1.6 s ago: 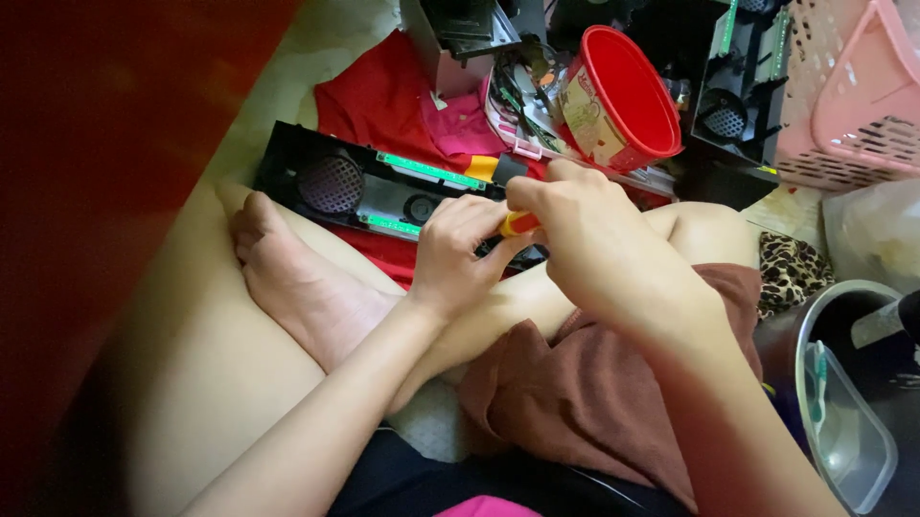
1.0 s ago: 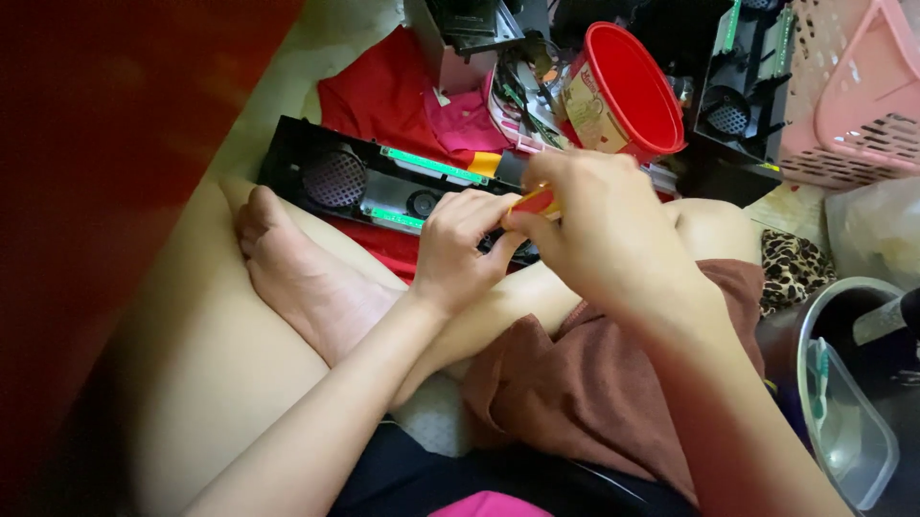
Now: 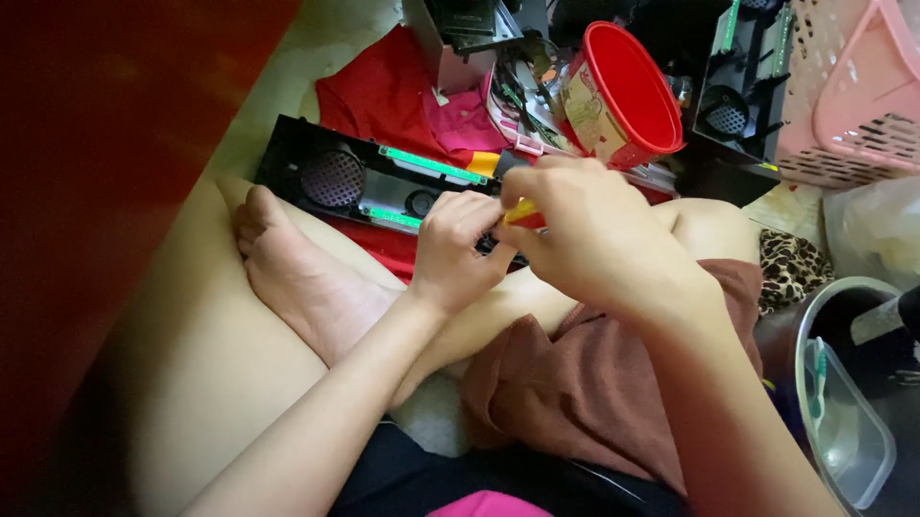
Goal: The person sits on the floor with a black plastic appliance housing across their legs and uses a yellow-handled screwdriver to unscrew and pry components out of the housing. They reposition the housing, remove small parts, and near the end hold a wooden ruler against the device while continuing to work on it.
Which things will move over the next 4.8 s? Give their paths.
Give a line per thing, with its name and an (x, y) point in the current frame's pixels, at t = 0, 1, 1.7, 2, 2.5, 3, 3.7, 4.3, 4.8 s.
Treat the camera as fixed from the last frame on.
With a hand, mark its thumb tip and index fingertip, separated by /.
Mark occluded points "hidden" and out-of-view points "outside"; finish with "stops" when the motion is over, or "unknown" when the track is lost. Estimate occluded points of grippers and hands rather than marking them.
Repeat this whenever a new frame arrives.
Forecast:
yellow and red screwdriver: (520, 214) (520, 218) (529, 198) (560, 217) (584, 227) (614, 228) (603, 234) (456, 206) (421, 181)
left hand: (508, 235)/(514, 212) (524, 233)/(516, 203) (511, 241)/(490, 202) (458, 254)/(457, 230) (461, 234)/(465, 228) (442, 179)/(437, 177) (563, 127)/(553, 117) (347, 245)/(325, 228) (370, 250)/(356, 228)
right hand: (507, 234)/(515, 211) (540, 229)/(521, 213) (498, 203)/(522, 186) (509, 214)/(520, 208) (538, 201)/(541, 208) (567, 191)/(567, 207) (570, 209)/(566, 220) (390, 222)/(402, 207) (373, 197)/(383, 181)

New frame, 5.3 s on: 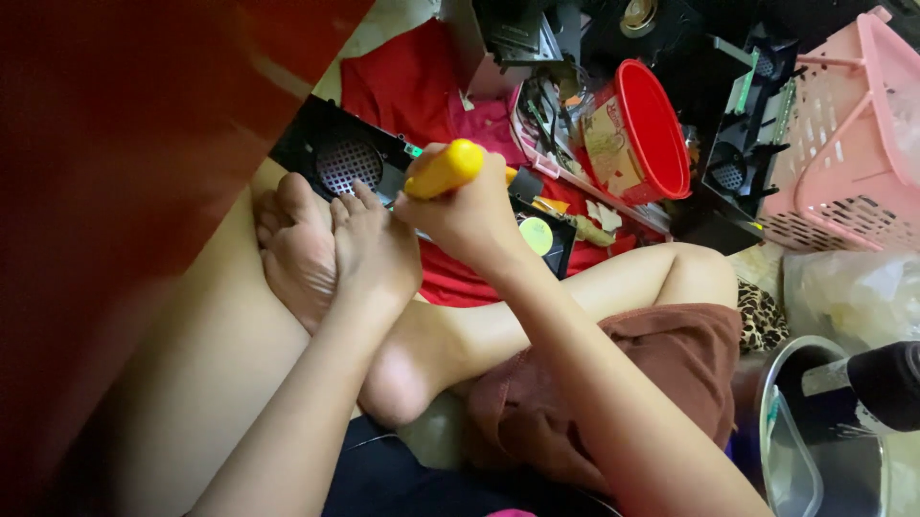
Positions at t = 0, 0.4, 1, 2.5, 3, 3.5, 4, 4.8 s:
long black plastic speaker housing: (395, 175) (393, 145) stops
left hand: (399, 201)/(365, 190) (429, 232)/(392, 173) (426, 194)/(419, 138) (414, 214)/(395, 191) (416, 204)/(409, 187) (418, 199)/(409, 177) (414, 197)/(410, 174) (429, 194)/(419, 165)
right hand: (399, 210)/(406, 176) (412, 186)/(437, 142) (412, 212)/(410, 170) (450, 208)/(419, 192) (429, 200)/(416, 170) (432, 184)/(445, 152) (411, 186)/(485, 176) (464, 187)/(443, 164)

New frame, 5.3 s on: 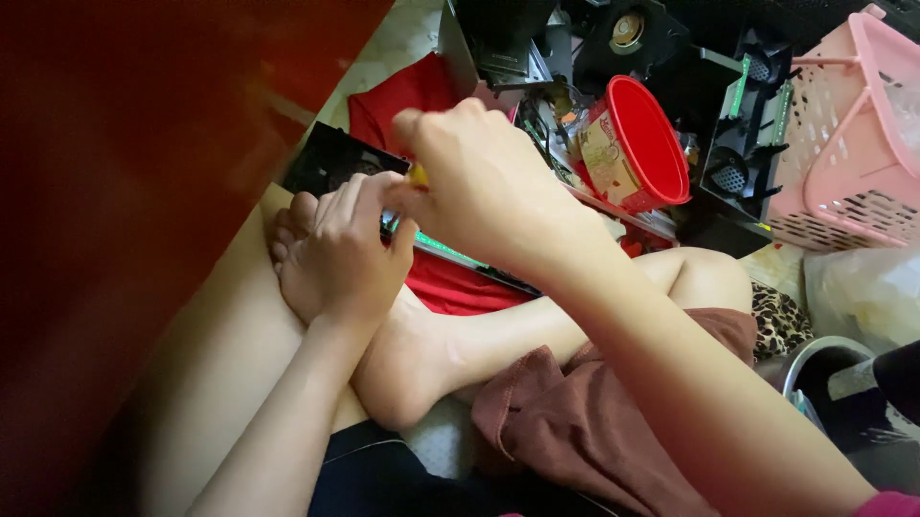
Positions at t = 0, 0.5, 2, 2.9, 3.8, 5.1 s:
yellow and red screwdriver: (417, 174) (415, 168) (421, 173) (428, 175) (485, 171) (473, 327)
narrow green circuit board strip: (438, 247) (438, 247) (438, 247) (438, 247) (438, 247) (523, 224)
left hand: (400, 216)/(394, 181) (408, 212)/(386, 195) (407, 215)/(395, 193) (413, 215)/(396, 191) (369, 207)/(375, 201) (389, 189)/(396, 182)
right hand: (398, 194)/(429, 168) (388, 191)/(459, 188) (394, 183)/(448, 170) (406, 189)/(466, 181) (451, 176)/(466, 166) (453, 388)/(442, 307)

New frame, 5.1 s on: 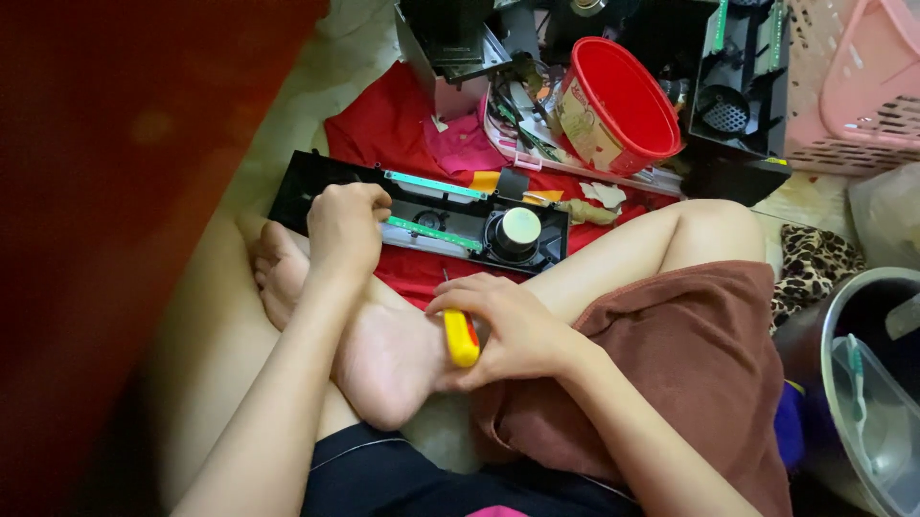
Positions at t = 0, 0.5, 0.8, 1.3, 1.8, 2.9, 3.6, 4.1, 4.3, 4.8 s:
yellow and red screwdriver: (459, 330) (447, 315) (447, 315) (447, 315) (447, 315) (447, 315) (447, 315) (439, 329) (447, 317) (557, 192)
narrow green circuit board strip: (431, 233) (426, 239) (421, 228) (423, 231) (535, 165) hidden hidden hidden hidden hidden
left hand: (384, 210)/(390, 202) (384, 206)/(390, 205) (383, 208)/(398, 205) (383, 220)/(399, 208) (396, 195)/(389, 188) (465, 261)/(466, 246) (449, 250)/(447, 222) (438, 250)/(448, 254) stops
right hand: (441, 391)/(431, 315) (462, 258)/(461, 224) (455, 243)/(445, 225) (458, 247)/(448, 234) (559, 190)/(561, 189) (484, 223)/(468, 236) (681, 114)/(681, 91) (448, 371)/(422, 305) (460, 344)/(431, 299) (547, 200)/(572, 166)

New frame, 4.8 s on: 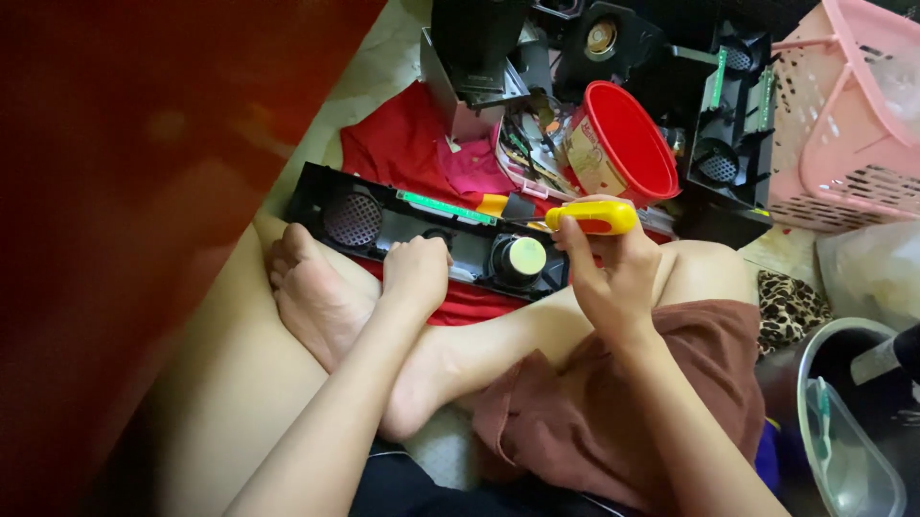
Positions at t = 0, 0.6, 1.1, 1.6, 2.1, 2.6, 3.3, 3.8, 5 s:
yellow and red screwdriver: (572, 218) (552, 220) (553, 165) (540, 156) (543, 168) (527, 170) (533, 172) stops
long black plastic speaker housing: (431, 231) (428, 235) (436, 236) (440, 231) (436, 228) (436, 193) stops
left hand: (434, 261)/(445, 267) (437, 265)/(441, 278) (447, 266)/(444, 279) (442, 286)/(441, 285) (443, 284)/(444, 280) (490, 224)/(480, 188) (542, 203)/(528, 184) (536, 200)/(534, 176) (548, 198)/(539, 180)
right hand: (561, 225)/(585, 195) (542, 224)/(561, 197) (539, 170)/(567, 145) (534, 124)/(571, 129) (553, 167)/(555, 140) (521, 179)/(508, 160) (527, 154)/(539, 143) (523, 171)/(525, 157) (547, 174)/(533, 161)

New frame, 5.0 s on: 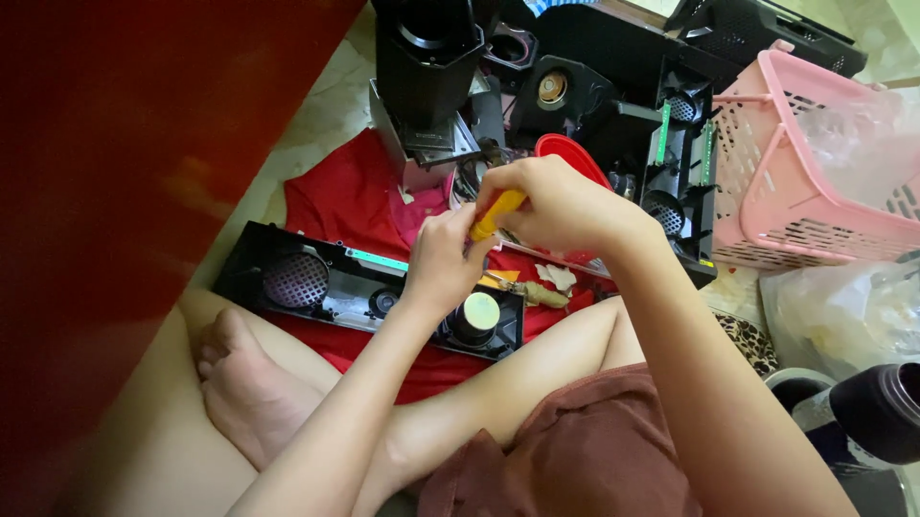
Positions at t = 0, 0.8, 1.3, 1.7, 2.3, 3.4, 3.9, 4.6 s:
yellow and red screwdriver: (487, 223) (498, 234) (492, 221) (486, 227) (494, 222) (516, 235) (529, 277) (541, 284)
left hand: (497, 241)/(487, 223) (505, 253)/(493, 239) (501, 246)/(495, 232) (496, 252)/(492, 227) (494, 252)/(498, 222) (435, 285)/(422, 246) (433, 278)/(433, 264) (433, 267)/(432, 263)
right hand: (494, 226)/(479, 210) (493, 218)/(517, 203) (493, 229)/(483, 204) (498, 230)/(488, 194) (505, 235)/(489, 202) (485, 238)/(500, 217) (497, 262)/(500, 257) (504, 272)/(509, 261)

